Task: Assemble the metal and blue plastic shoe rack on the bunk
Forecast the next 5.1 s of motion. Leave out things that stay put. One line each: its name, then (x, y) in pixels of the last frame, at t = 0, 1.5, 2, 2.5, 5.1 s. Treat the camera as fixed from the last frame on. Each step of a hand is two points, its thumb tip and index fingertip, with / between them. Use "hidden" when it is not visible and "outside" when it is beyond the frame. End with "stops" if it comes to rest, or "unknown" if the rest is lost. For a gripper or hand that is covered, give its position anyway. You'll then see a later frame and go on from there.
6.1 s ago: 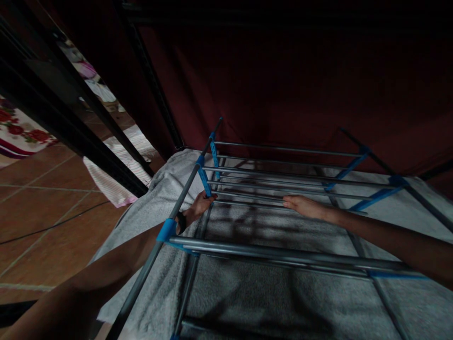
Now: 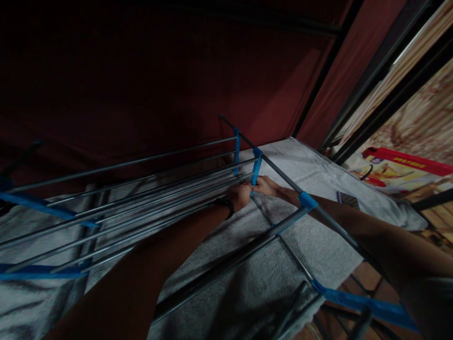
thin metal rod: (180, 220) (178, 223) (176, 225) (174, 226) (167, 223)
left hand: (250, 190)/(251, 192) (248, 190)/(252, 186) (246, 190)/(250, 187) (245, 190)/(249, 188) (232, 192)/(236, 182)
right hand: (250, 188)/(248, 188) (244, 192)/(244, 190) (241, 189)/(240, 188) (239, 196)/(237, 190) (248, 181)/(249, 179)

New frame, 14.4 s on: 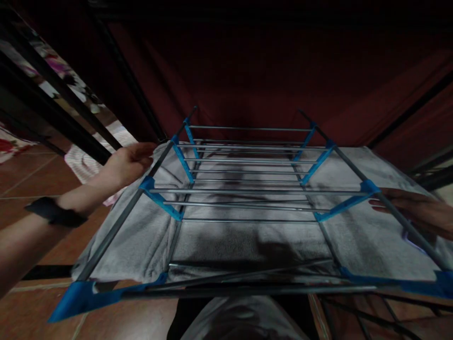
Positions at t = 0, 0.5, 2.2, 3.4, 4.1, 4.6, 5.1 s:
left hand: (160, 161)/(157, 149) (243, 249)/(261, 249) (325, 208)/(334, 203) (331, 204)/(332, 204) (270, 221)/(280, 216) (263, 206)/(269, 203) (258, 220)/(271, 215)
right hand: (384, 203)/(374, 195) (378, 222)/(367, 213) (337, 207)/(331, 196) (335, 204)/(331, 203) (326, 220)/(322, 209) (322, 225)/(316, 218) (322, 222)/(316, 216)

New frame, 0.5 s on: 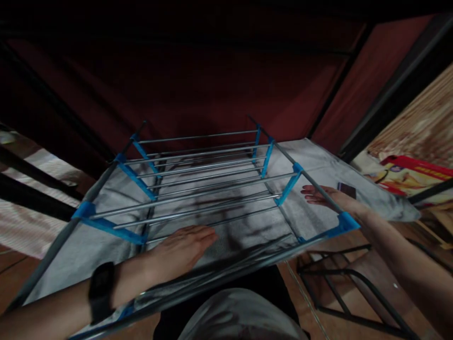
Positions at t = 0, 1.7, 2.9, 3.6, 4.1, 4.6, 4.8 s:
left hand: (204, 251)/(223, 245) (274, 194)/(281, 188) (278, 190)/(281, 189) (236, 219)/(245, 211) (230, 207)/(236, 203) (226, 221)/(238, 213) (227, 222)/(237, 217)
right hand: (310, 194)/(304, 190) (283, 191)/(278, 183) (283, 188)/(282, 189) (281, 204)/(278, 196) (280, 209)/(276, 205) stops

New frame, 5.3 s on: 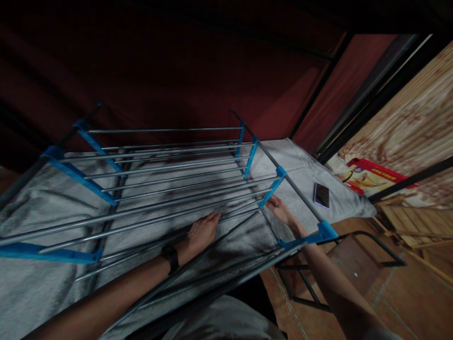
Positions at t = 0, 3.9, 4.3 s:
thin metal rod: (178, 235) (197, 224) (191, 227)
left hand: (213, 224)/(221, 217) outside (83, 262)/(87, 263)
right hand: (265, 204)/(261, 198) (112, 255)/(99, 248) (77, 268)/(85, 263)

